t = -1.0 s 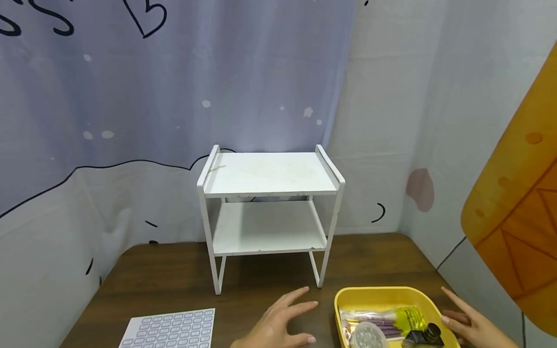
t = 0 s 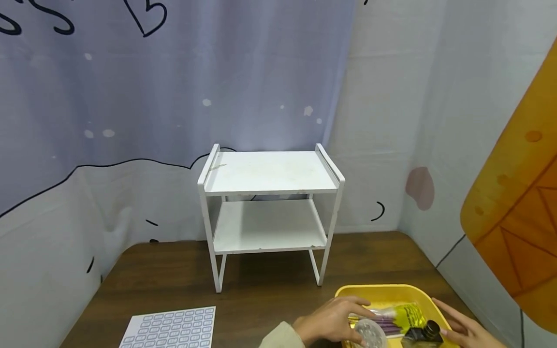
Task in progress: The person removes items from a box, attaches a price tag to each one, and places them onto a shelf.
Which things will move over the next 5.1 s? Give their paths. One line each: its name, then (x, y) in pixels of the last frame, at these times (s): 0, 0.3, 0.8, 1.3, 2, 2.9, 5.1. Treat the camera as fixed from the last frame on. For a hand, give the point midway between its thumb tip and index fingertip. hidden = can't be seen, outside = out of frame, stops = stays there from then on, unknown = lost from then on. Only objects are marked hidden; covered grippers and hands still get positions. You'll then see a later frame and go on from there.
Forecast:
small clear jar of silver pins: (369, 335) (369, 335) (370, 337) (371, 337) (346, 304) (281, 321) (275, 320)
left hand: (367, 328) (368, 332) (368, 339) (369, 340) (347, 306) (284, 323) (156, 311)
right hand: (432, 311) (432, 311) (432, 311) (432, 311) (432, 310) (431, 311) (417, 262)

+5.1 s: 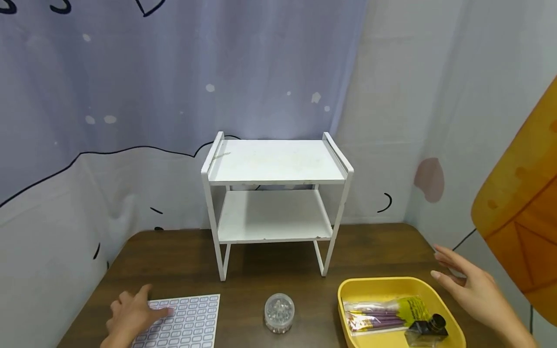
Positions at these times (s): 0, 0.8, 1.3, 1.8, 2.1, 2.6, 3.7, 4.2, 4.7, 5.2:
sheet of blue-bordered price labels: (177, 324) (176, 322) (176, 322) (184, 316) (203, 311) (251, 313) (281, 308) (284, 309) (287, 303) (288, 298)
left hand: (162, 299) (159, 303) (160, 290) (168, 279) (187, 276) (224, 272) (243, 282) (244, 284) (248, 285) (252, 281)
right hand: (426, 257) (345, 269) (315, 285) (297, 294) (286, 294) (284, 293) (317, 280) (320, 279) stops

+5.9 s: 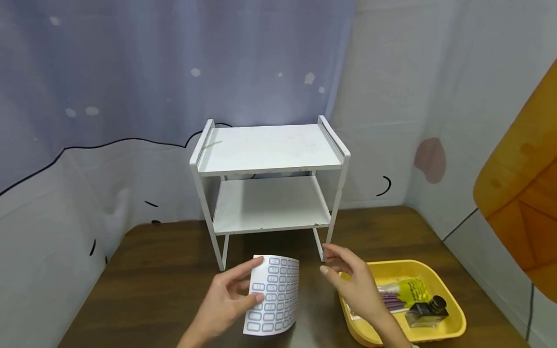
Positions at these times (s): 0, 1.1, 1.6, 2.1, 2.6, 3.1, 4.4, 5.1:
left hand: (263, 276) (277, 276) (279, 276) (278, 276) (277, 276) (277, 275) (270, 273) (265, 270)
right hand: (317, 256) (281, 271) (285, 271) (285, 270) (284, 268) (285, 267) (287, 267) (291, 267)

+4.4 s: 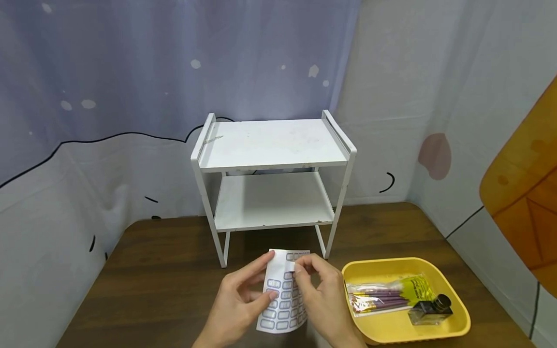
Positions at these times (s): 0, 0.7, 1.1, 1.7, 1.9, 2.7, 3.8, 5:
sheet of blue-bordered price labels: (283, 292) (283, 291) (280, 290) (258, 284) (246, 282) (188, 308) (174, 309) (174, 309)
small white price tag sticker: (292, 267) (293, 266) (292, 265) (301, 262) (306, 261) (312, 267) (312, 274) (312, 278)
left hand: (273, 272) (268, 269) (262, 268) (241, 264) (222, 262) (158, 286) (144, 281) (283, 303)
right hand: (290, 266) (295, 266) (295, 266) (301, 264) (307, 263) (313, 268) (312, 275) (313, 278)

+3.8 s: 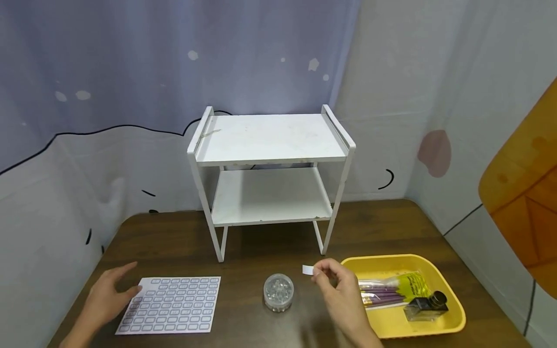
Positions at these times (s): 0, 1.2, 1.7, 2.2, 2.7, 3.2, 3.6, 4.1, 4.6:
small clear jar of silver pins: (278, 293) (278, 292) (278, 289) (274, 279) (273, 274) (275, 274) (275, 274) (276, 275) hidden
small white price tag sticker: (308, 270) (309, 274) (309, 274) (304, 277) (297, 280) (296, 280) (293, 282) stops
left hand: (141, 275) (279, 298) (280, 292) (277, 280) (274, 273) (277, 273) stops
right hand: (309, 271) (310, 274) (310, 273) (306, 276) (298, 281) (296, 279) (292, 282) stops

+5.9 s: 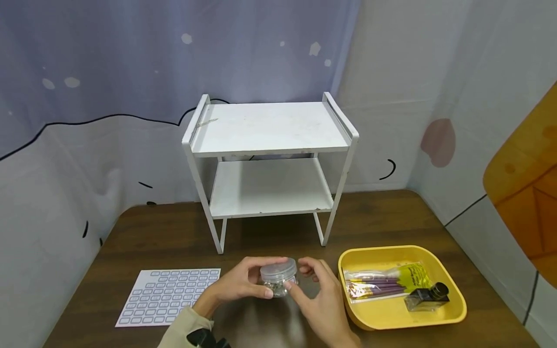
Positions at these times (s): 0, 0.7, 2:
small clear jar of silver pins: (279, 276) (278, 275) (280, 258)
left hand: (279, 274) (277, 271) (280, 256)
right hand: (288, 271) (291, 260) (345, 156)

